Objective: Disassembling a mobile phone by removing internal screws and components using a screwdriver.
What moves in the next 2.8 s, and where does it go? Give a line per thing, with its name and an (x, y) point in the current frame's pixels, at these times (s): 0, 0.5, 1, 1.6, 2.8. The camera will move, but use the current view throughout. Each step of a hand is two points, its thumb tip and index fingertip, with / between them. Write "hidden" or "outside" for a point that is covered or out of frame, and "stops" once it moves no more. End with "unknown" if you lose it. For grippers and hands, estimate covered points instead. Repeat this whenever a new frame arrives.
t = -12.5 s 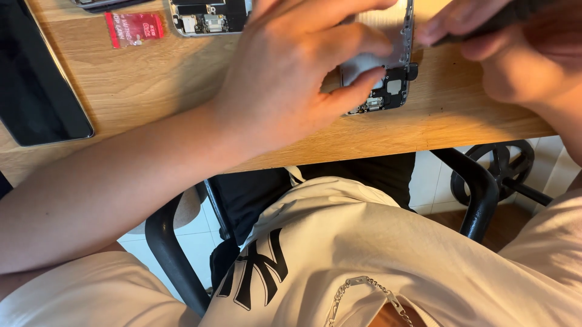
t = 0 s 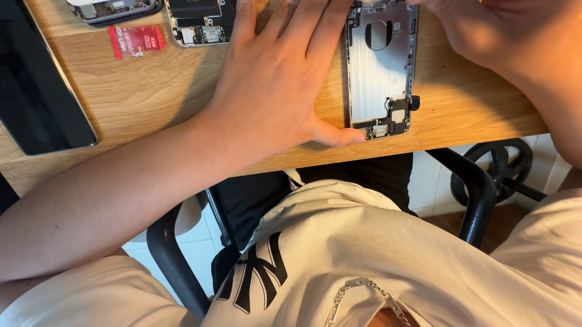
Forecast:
black precision screwdriver: hidden hidden (440, 20) (458, 22) (471, 30)
left hand: (364, 140)/outside (364, 136)/outside (372, 73)/(365, 60) (375, 63)/(367, 62) (372, 66)/(364, 62)

